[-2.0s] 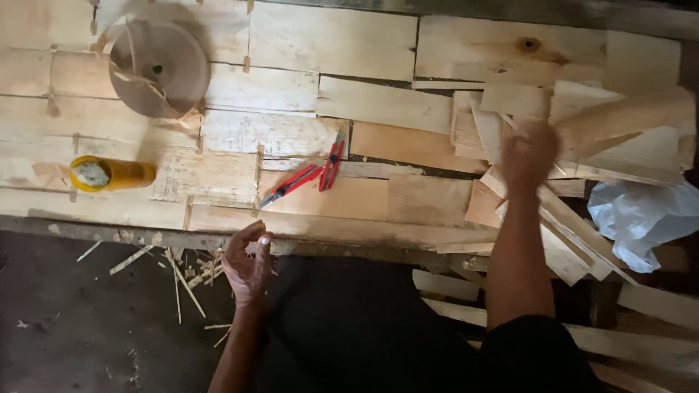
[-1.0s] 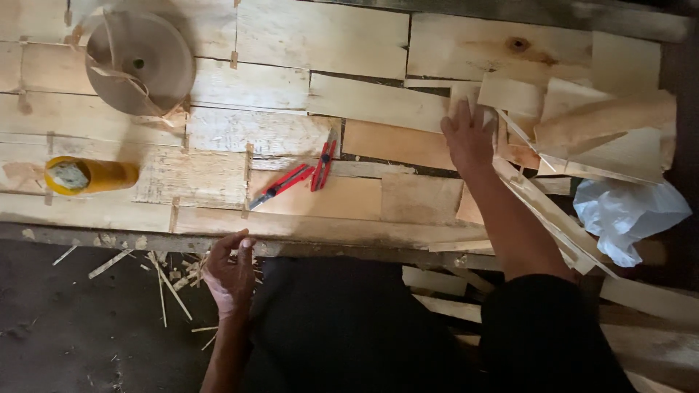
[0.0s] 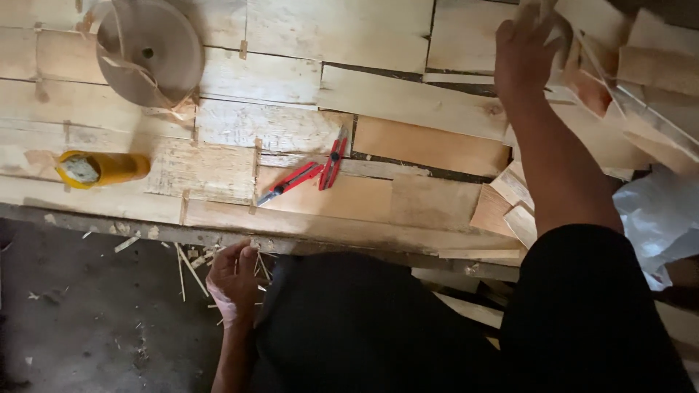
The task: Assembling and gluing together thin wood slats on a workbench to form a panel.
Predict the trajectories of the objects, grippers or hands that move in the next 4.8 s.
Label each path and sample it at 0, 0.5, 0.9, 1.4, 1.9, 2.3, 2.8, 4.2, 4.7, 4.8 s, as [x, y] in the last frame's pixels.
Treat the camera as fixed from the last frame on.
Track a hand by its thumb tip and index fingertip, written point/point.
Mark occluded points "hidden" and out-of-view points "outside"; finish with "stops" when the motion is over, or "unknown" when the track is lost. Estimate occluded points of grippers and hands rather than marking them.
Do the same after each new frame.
pile of veneer offcuts: [617, 63] [583, 73] [583, 80] stops
left hand: [249, 250]/[245, 244] [253, 259]/[252, 253] [308, 199]/[296, 191] [326, 150]/[318, 144] [316, 148]/[308, 138] [300, 164]/[292, 158] [297, 163]/[288, 155] [336, 169]/[324, 141] stops
right hand: [510, 45]/[515, 31] [490, 83]/[493, 54] [440, 155]/[445, 104] [446, 143]/[446, 98] [390, 136]/[395, 134] [340, 131]/[338, 126] [342, 126]/[343, 125] [384, 179]/[377, 149] [374, 171]/[362, 129] [373, 174]/[363, 128]

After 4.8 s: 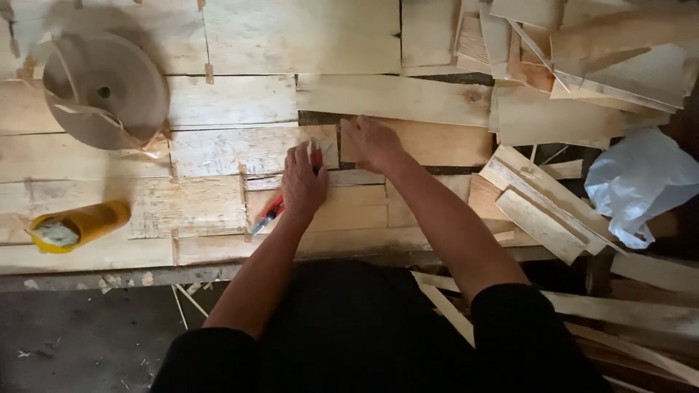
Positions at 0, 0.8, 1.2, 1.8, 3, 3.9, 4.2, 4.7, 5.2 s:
left hand: [323, 169]/[306, 141] [337, 160]/[303, 134] [345, 162]/[303, 133] [340, 163]/[305, 132] stops
right hand: [362, 165]/[345, 119] [461, 161]/[498, 143] [465, 168]/[490, 148] [466, 164]/[486, 146] [445, 135]/[453, 117] [456, 133]/[447, 84] [459, 135]/[450, 85] [464, 133]/[454, 86] [461, 130]/[468, 97]

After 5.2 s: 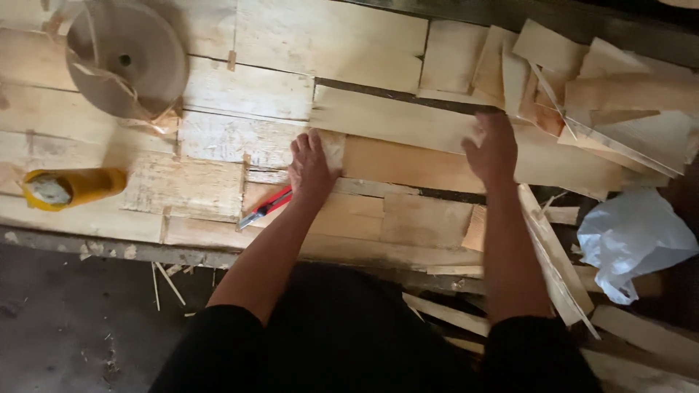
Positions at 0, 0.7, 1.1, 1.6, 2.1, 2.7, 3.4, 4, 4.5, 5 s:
long pale wood slat with a knot: [433, 128] [447, 121] [447, 121] [447, 121] [447, 121] [447, 121] [447, 121] [447, 121] [447, 121] [443, 138]
pile of veneer offcuts: [579, 90] [579, 90] [579, 90] [579, 90] [579, 90] [579, 90] [575, 72] [566, 67] [563, 77] [563, 77]
bunch of wide pale veneer sheets: [568, 162] [568, 162] [587, 141] [594, 144] [591, 147] [670, 136] [628, 100] [628, 87] stops
right hand: [462, 152]/[474, 120] [548, 177]/[566, 193] [565, 152]/[578, 151] [553, 149]/[561, 146] [550, 164]/[564, 159] [610, 147]/[625, 147] [583, 88]/[605, 84] [562, 95]/[585, 95] [471, 136]/[504, 109] [426, 162]/[425, 117]

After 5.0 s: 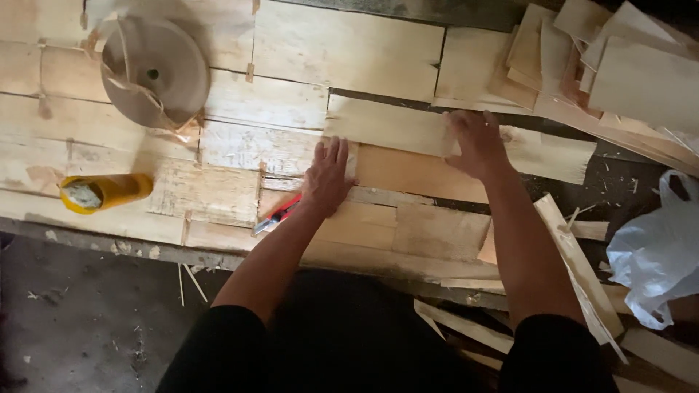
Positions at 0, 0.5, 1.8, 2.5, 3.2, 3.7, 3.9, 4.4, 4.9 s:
long pale wood slat with a knot: [459, 138] [455, 129] [460, 131] [464, 141] [474, 143] [471, 144] [468, 144] [466, 134] [466, 135]
right hand: [447, 161]/[446, 115] [449, 152]/[450, 111] [461, 149]/[457, 117] [464, 137]/[463, 119] [471, 175]/[476, 144] [474, 159]/[469, 126] [464, 159]/[463, 126] [458, 146]/[450, 124] [456, 111]/[455, 105]

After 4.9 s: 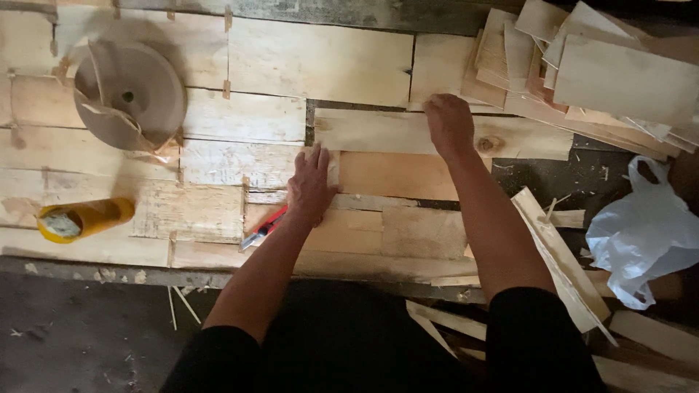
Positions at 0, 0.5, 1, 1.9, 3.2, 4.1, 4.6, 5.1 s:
right hand: [430, 110]/[428, 104] [429, 108]/[423, 96] [428, 106]/[423, 95] [433, 114]/[429, 107] [402, 106]/[407, 102] [443, 158]/[436, 120] [440, 155]/[432, 122] [437, 151]/[430, 120]

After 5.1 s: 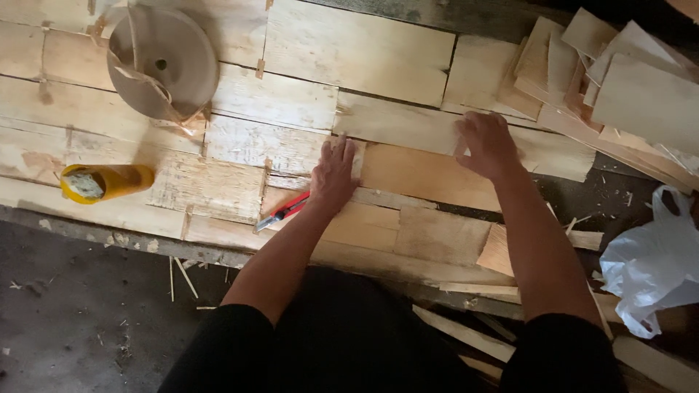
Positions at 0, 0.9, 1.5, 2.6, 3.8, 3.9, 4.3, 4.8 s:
right hand: [461, 157]/[458, 126] [458, 152]/[455, 126] [460, 150]/[457, 123] [380, 141]/[367, 118] [422, 147]/[442, 105] [424, 146]/[438, 108] [423, 146]/[435, 109] [453, 161]/[470, 135]

